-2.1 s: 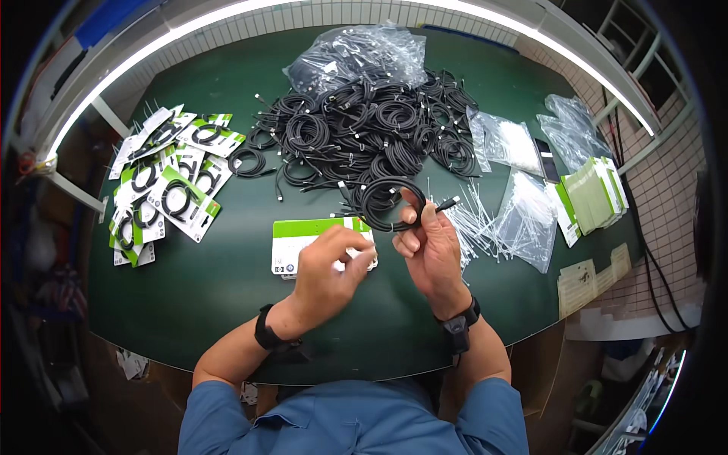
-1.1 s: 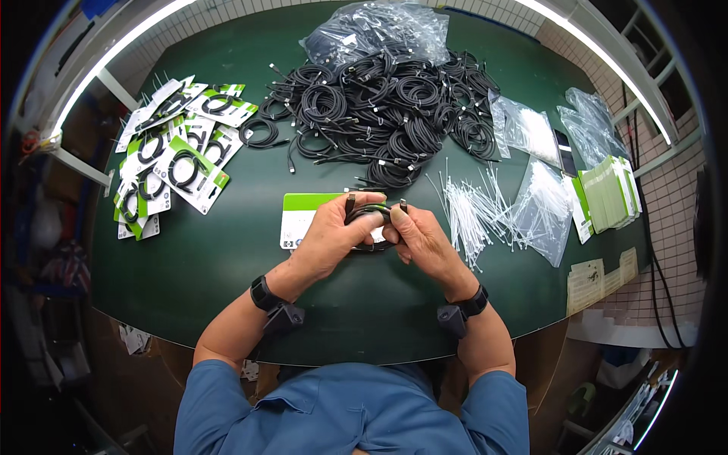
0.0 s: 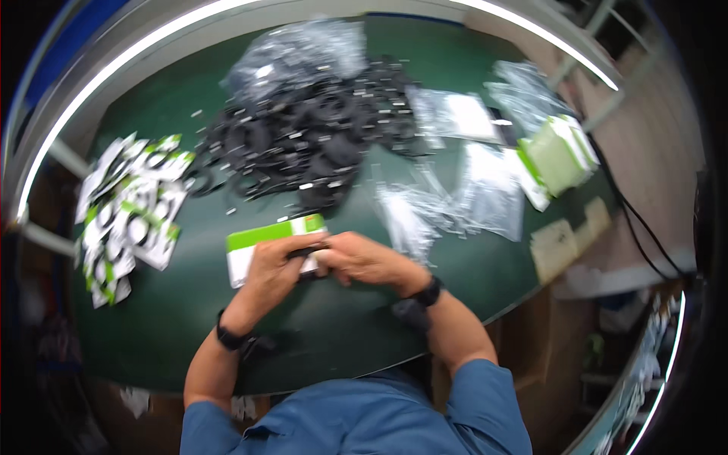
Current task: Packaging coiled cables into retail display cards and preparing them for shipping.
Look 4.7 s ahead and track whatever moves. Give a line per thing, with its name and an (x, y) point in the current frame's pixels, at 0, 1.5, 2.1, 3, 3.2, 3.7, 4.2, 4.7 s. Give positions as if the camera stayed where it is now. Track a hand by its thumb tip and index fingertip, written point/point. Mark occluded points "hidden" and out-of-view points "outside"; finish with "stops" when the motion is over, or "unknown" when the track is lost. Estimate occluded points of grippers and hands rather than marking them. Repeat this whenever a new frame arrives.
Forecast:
coiled black cable: (309, 253) (284, 213) (286, 222) (286, 254) (298, 258) (295, 259) (288, 260) (305, 267)
left hand: (300, 257)/(318, 236) (302, 237)/(288, 196) (288, 242)/(291, 224) (281, 260)/(289, 260) (286, 269)/(295, 269) (278, 273)/(282, 276) (271, 271)/(275, 274) (299, 309)/(309, 304)
right hand: (316, 255)/(322, 272) (279, 219)/(288, 225) (291, 227)/(293, 206) (295, 287)/(300, 265) (305, 298)/(310, 280) (302, 286)/(296, 270) (301, 281)/(295, 266) (328, 296)/(320, 286)

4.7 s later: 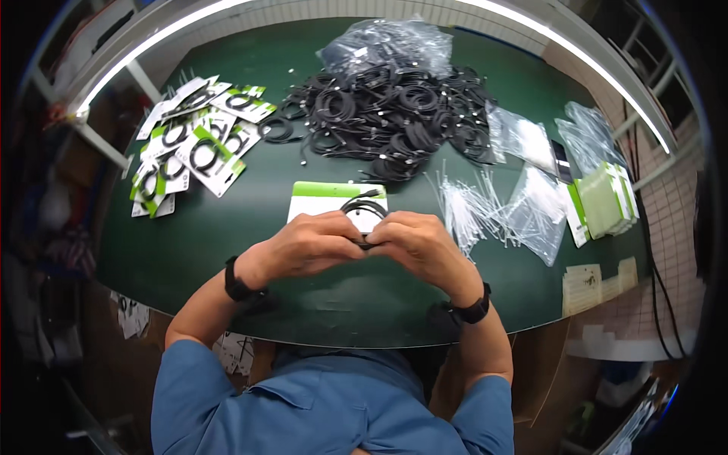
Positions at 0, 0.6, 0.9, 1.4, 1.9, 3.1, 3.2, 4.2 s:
coiled black cable: (364, 220) (393, 195) (392, 196) (406, 195) (387, 209) (363, 228) (355, 232) (362, 207)
green and white display card: (338, 206) (341, 209) (343, 207) (336, 224) (357, 238) (339, 258) (343, 258) (357, 216)
left hand: (344, 259)/(356, 255) (336, 241)/(341, 182) (336, 242)/(342, 184) (333, 239)/(344, 225) (351, 251)/(359, 242) (340, 265)/(356, 268) (340, 269)/(357, 271) (360, 224)/(366, 220)
right hand: (378, 252)/(374, 239) (396, 220)/(402, 209) (396, 221)/(401, 209) (409, 225)/(417, 213) (387, 235)/(394, 226) (363, 256)/(370, 249) (361, 262)/(365, 252) (366, 242)/(367, 226)

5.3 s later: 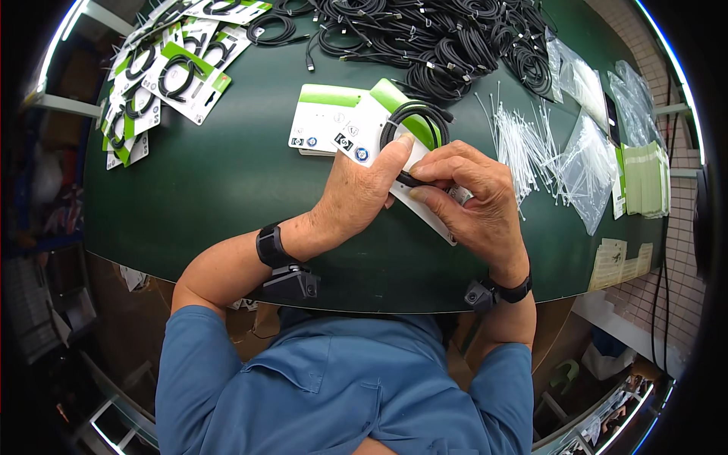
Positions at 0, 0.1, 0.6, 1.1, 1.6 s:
coiled black cable: (415, 141) (416, 142) (417, 146) (392, 127) (398, 128)
green and white display card: (407, 159) (408, 160) (411, 159) (397, 133) (402, 134)
white zip tie: hidden hidden hidden (489, 117) (474, 123)
left hand: (404, 139)/(410, 148) (404, 140)/(409, 148) (403, 161)/(405, 150) (387, 131)/(385, 115) (388, 135)/(386, 122)
right hand: (420, 190)/(421, 175) (420, 192)/(420, 177) (421, 196)/(420, 179) (491, 130)/(496, 122) (479, 130)/(489, 130)

